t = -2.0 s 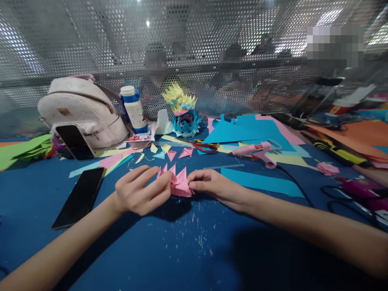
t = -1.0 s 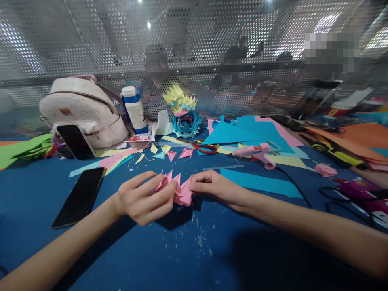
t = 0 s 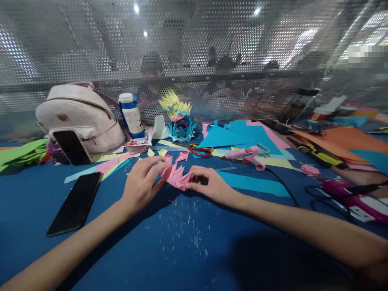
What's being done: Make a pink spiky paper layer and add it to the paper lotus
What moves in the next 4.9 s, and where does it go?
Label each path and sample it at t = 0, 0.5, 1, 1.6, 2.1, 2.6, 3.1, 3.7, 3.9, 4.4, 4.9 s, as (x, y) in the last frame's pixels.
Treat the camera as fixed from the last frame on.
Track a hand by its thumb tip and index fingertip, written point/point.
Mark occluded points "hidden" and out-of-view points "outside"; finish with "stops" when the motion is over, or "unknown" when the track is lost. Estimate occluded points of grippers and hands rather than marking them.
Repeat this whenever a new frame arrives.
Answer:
pink spiky paper ring: (175, 177) (178, 171) (178, 172) (177, 175) (176, 173) (175, 176) (175, 182) (184, 203) (185, 202) (181, 186) (180, 176)
left hand: (164, 176)/(170, 166) (177, 180)/(175, 182) (175, 178)/(173, 181) (173, 181)/(170, 182) (172, 182)/(169, 186) (163, 170)/(165, 165) (167, 183)/(166, 173) (176, 228)/(195, 225) (174, 227)/(195, 216) (174, 208)/(192, 202) (169, 180)/(175, 179)
right hand: (184, 186)/(188, 188) (184, 183)/(184, 184) (183, 185)/(185, 186) (183, 185)/(183, 186) (182, 184)/(185, 184) (188, 185)/(184, 187) (190, 183)/(184, 188) (187, 191)/(184, 186) (187, 191)/(183, 186) (188, 177)/(186, 169) (187, 189)/(192, 180)

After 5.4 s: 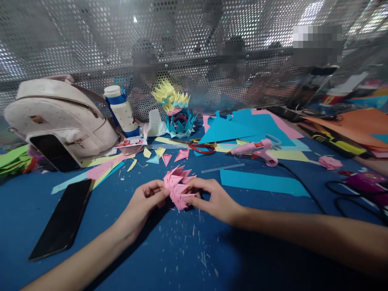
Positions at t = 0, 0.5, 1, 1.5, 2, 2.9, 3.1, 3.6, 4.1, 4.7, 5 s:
pink spiky paper ring: (179, 188) (178, 188) (178, 187) (178, 187) (178, 188) (177, 188) (179, 188) (177, 188) (172, 189) stops
left hand: (172, 189)/(170, 193) (172, 189)/(166, 195) (171, 189)/(166, 193) (171, 189)/(165, 193) (172, 190)/(166, 195) (172, 191)/(167, 194) (173, 190)/(167, 193) (189, 214)/(183, 204) (175, 209)/(182, 208) (173, 206)/(178, 210) (176, 207)/(179, 212)
right hand: (183, 198)/(182, 197) (184, 197)/(183, 199) (184, 197)/(183, 200) (183, 196)/(184, 200) (183, 198)/(186, 202) (183, 196)/(183, 199) (181, 199)/(182, 199) (185, 192)/(185, 191) (188, 196)/(185, 198) (185, 211)/(182, 197) (183, 214)/(180, 190)

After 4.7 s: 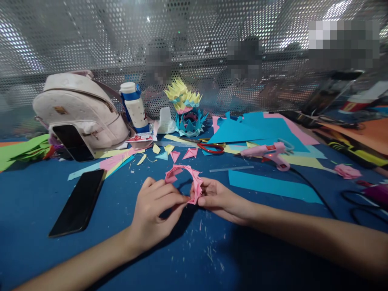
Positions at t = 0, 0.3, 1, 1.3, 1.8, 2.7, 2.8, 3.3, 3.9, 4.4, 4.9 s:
pink spiky paper ring: (183, 184) (184, 185) (185, 186) (186, 186) (185, 186) (182, 180) (183, 181) (183, 181) (184, 187) (186, 200) (185, 204)
left hand: (185, 199)/(190, 203) (188, 201)/(191, 205) (189, 202)/(192, 205) (187, 201)/(192, 204) (187, 200)/(191, 204) (185, 191)/(185, 189) (186, 194)/(187, 191) (182, 190)/(183, 192) (195, 214)/(195, 215) (189, 232)/(193, 226) (183, 217)/(185, 218)
right hand: (197, 205)/(193, 192) (195, 207)/(191, 185) (197, 205)/(193, 186) (198, 200)/(192, 182) (200, 193)/(191, 177) (195, 198)/(191, 193) (195, 197)/(194, 197) (195, 195)/(194, 197) (205, 189)/(200, 194) (203, 192)/(195, 195) (193, 149)/(186, 150)

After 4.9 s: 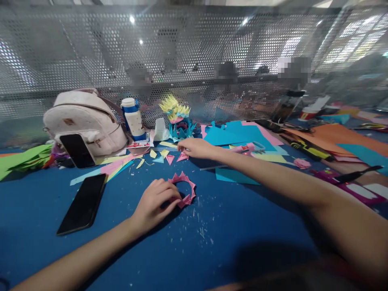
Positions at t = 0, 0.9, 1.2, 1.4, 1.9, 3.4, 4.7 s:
pink spiky paper ring: (181, 190) (180, 189) (180, 189) (180, 189) (180, 189) (181, 189) (172, 175)
pink hot glue gun: (246, 150) (246, 150) (246, 150) (246, 150) (246, 150) (246, 150) (243, 135)
folded pink paper triangle: (182, 158) (177, 162) (174, 164) (173, 164) (173, 164) (196, 172) (194, 170)
left hand: (180, 200)/(181, 201) (171, 194)/(180, 199) (171, 194)/(180, 198) (171, 194)/(180, 198) (171, 194)/(180, 199) (184, 201)/(180, 195) (166, 185)/(170, 189)
right hand: (185, 150)/(179, 152) (182, 160)/(178, 158) (179, 162)/(176, 160) (179, 162)/(177, 160) (174, 160)/(172, 160) (199, 168)/(198, 170) (238, 146)/(240, 148)

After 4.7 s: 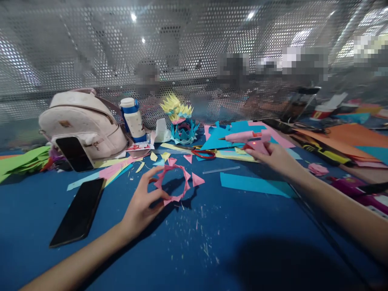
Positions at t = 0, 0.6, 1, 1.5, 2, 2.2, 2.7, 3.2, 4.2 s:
pink spiky paper ring: (173, 184) (165, 175) (171, 183) (172, 186) stops
pink hot glue gun: (252, 138) (218, 178) (212, 196) (209, 193) (209, 193) (209, 192) (209, 191) (210, 191) (209, 194)
left hand: (166, 195)/(170, 200) (159, 187)/(164, 190) (164, 193)/(169, 194) (167, 194)/(173, 191) (166, 193)/(172, 192) stops
right hand: (246, 151)/(248, 153) (212, 189)/(210, 187) (210, 203)/(214, 202) (209, 200)/(212, 199) (210, 200)/(212, 198) (210, 199)/(212, 197) (210, 198)/(212, 195) (211, 198)/(214, 197) (212, 199)/(214, 199)

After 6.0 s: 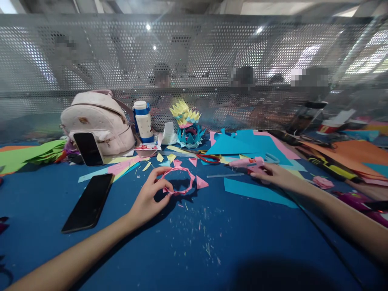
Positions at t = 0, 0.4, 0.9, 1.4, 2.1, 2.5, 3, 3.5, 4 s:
folded pink paper triangle: (201, 183) (201, 183) (197, 180) (197, 177) (197, 175) (197, 179) (197, 181) (194, 174) (195, 173)
right hand: (251, 155)/(255, 160) (254, 158)/(256, 150) (202, 181)/(203, 182) (199, 176)/(201, 177) (200, 179)/(196, 163) (198, 183)/(196, 175) (198, 185)/(198, 185) (197, 172)/(197, 182) (198, 171)/(200, 180)

